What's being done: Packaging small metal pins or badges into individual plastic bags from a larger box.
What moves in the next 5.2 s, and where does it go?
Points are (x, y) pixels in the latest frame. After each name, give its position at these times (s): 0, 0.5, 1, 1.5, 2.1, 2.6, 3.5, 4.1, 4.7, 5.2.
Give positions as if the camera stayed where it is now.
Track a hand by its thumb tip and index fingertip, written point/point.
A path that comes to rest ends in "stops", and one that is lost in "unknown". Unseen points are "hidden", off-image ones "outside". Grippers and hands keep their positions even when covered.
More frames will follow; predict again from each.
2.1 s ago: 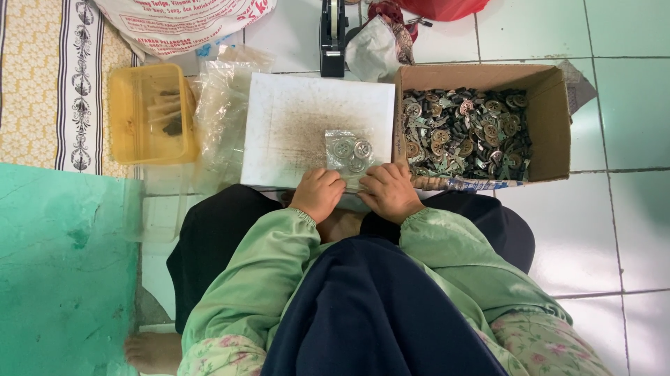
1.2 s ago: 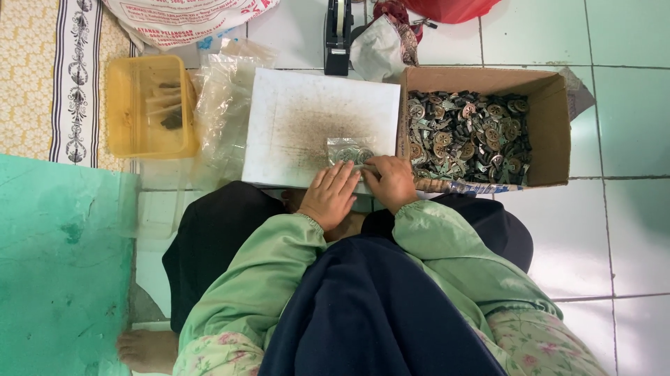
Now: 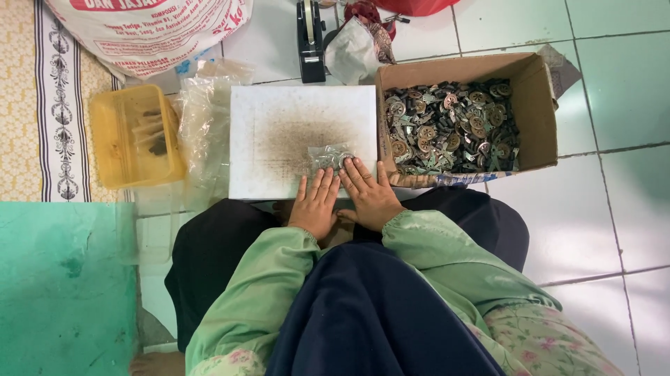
small clear plastic bag of metal badges: (330, 160) (330, 160) (332, 157) (328, 157) (339, 157) (344, 161) (344, 161) (339, 160) (341, 148) (340, 146)
strip of clear adhesive tape: hidden hidden hidden hidden hidden (324, 65) (327, 78) (333, 86) (346, 99) (353, 158)
left hand: (334, 212)/(338, 178) (335, 209)/(337, 176) (337, 212)/(338, 176) (329, 205)/(338, 175) (341, 194)/(343, 171) (347, 202)/(350, 177) (350, 200)/(352, 178) (345, 196)/(347, 174) (339, 198)/(347, 165) (341, 194)/(349, 164)
right hand: (341, 215)/(342, 170) (348, 217)/(346, 173) (348, 216)/(348, 170) (348, 193)/(348, 169) (333, 61)/(335, 59) (328, 63)/(329, 65) (328, 80)/(330, 77) (334, 90)/(341, 93) (352, 93)/(359, 86) (363, 159)/(364, 154)

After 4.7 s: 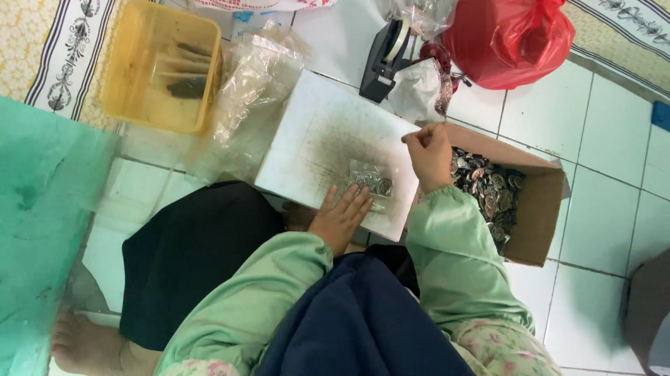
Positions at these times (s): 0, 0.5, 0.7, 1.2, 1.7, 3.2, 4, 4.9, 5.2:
small clear plastic bag of metal badges: (371, 181) (373, 180) (373, 179) (373, 182) (376, 182) (371, 182) (373, 190) (284, 100) (186, 67)
strip of clear adhesive tape: (401, 141) (380, 197) (381, 198) (386, 198) (390, 202) (380, 197) hidden hidden hidden
left hand: (346, 226)/(370, 201) (351, 225)/(375, 202) (353, 225)/(375, 201) (359, 228)/(388, 197) (360, 220)/(386, 194) (357, 221)/(380, 196) (371, 232)/(372, 215) (254, 108)/(228, 93) (200, 88)/(191, 83)
right hand: (411, 139)/(419, 137) (389, 203)/(393, 199) (392, 204)/(397, 200) (391, 200)/(396, 194) (395, 206)/(400, 203) (365, 233)/(388, 198) (385, 225)/(385, 211) (307, 109)/(307, 104) (211, 76)/(209, 71)

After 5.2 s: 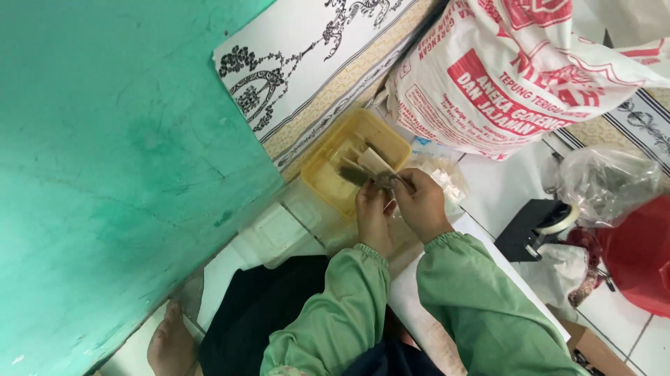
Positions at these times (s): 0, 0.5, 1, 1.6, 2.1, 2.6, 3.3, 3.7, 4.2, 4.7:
small clear plastic bag of metal badges: (378, 169) (341, 136) (342, 175) (354, 176) stops
left hand: (382, 189)/(373, 179) (326, 149)/(318, 155) (325, 146)/(320, 149) (468, 292)/(461, 264) outside outside outside outside outside outside
right hand: (395, 185)/(395, 181) (352, 154)/(351, 148) (362, 159)/(363, 161) (432, 286)/(434, 266) outside outside outside outside outside outside

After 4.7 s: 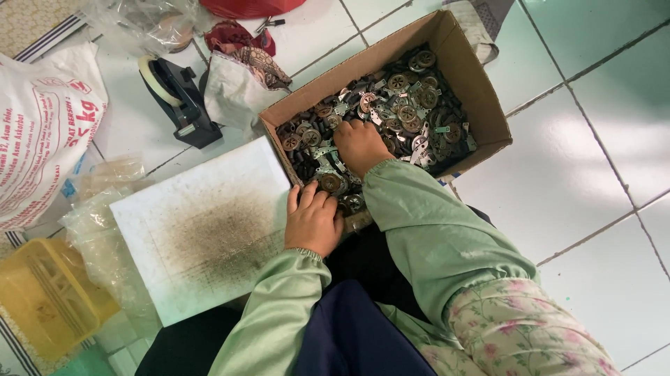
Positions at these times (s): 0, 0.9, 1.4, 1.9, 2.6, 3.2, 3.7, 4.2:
flat silver-green metal badge: hidden (323, 204) (238, 208) (250, 208) (254, 200) stops
flat silver-green metal badge: hidden hidden hidden hidden hidden hidden (293, 191) (253, 197)
left hand: (338, 213)/(333, 204) (313, 213)/(312, 204) (251, 235)/(241, 219) (274, 220)/(261, 199) (346, 187)/(342, 177) (344, 188)/(344, 184) (292, 215)/(286, 199) (276, 216)/(260, 197)
right hand: (345, 141)/(343, 138) (336, 185)/(327, 178) (251, 199)/(241, 200) (261, 198)/(258, 199) (337, 155)/(341, 148) (339, 152)/(340, 148) (305, 186)/(302, 178) (268, 194)/(270, 193)

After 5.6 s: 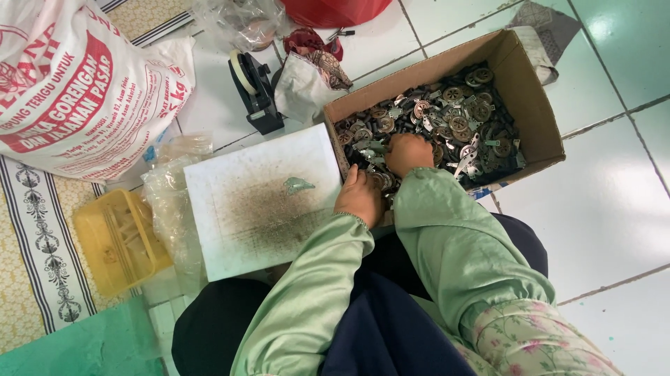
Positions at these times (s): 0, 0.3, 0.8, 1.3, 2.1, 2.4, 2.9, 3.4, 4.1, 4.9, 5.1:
flat silver-green metal badge: hidden (391, 148) (302, 199) (289, 201) stops
flat silver-green metal badge: hidden hidden hidden hidden hidden hidden hidden hidden hidden (425, 148) (395, 164)
left hand: (379, 195)/(374, 187) (380, 191)/(381, 182) (306, 223)/(302, 209) (309, 223)/(295, 201) (390, 203)/(384, 185) (388, 205)/(383, 187) (388, 206)/(383, 186) (391, 207)/(385, 189) (393, 206)/(387, 189) (389, 196)/(388, 185) (376, 192)/(380, 171)
right hand: (391, 155)/(394, 150) (397, 151)/(395, 144) (322, 199)/(315, 192) (303, 201)/(304, 197) (458, 137)/(470, 129) (436, 138)/(441, 140) (447, 135)/(442, 128) (450, 135)/(461, 130) (449, 143)/(454, 140) (429, 149)/(430, 148) (401, 166)/(401, 160)

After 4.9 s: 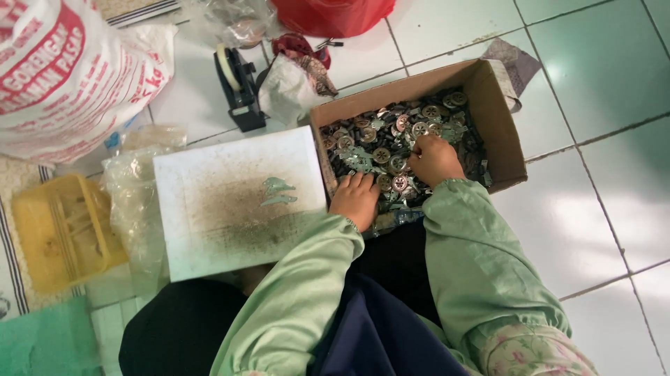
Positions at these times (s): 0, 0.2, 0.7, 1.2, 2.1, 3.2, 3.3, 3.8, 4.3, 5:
flat silver-green metal badge: (412, 154) (384, 166) (303, 204) (275, 199) stops
flat silver-green metal badge: hidden hidden hidden hidden (435, 150) (363, 197) (336, 209) (279, 206) (273, 213) (273, 213)
left hand: (376, 196)/(375, 187) (365, 191)/(371, 170) (281, 240)/(279, 221) (288, 227)/(276, 203) (400, 197)/(402, 183) (350, 204)/(349, 199) (321, 215)/(322, 212) (269, 218)/(271, 213) (326, 213)/(329, 206) (392, 205)/(390, 185)
right hand: (416, 155)/(417, 155) (389, 169)/(390, 163) (309, 202)/(305, 197) (290, 204)/(286, 201) (440, 157)/(438, 147) (375, 198)/(376, 189) (351, 210)/(348, 204) (297, 206)/(289, 203) (358, 187)/(355, 176) (418, 151)/(436, 139)

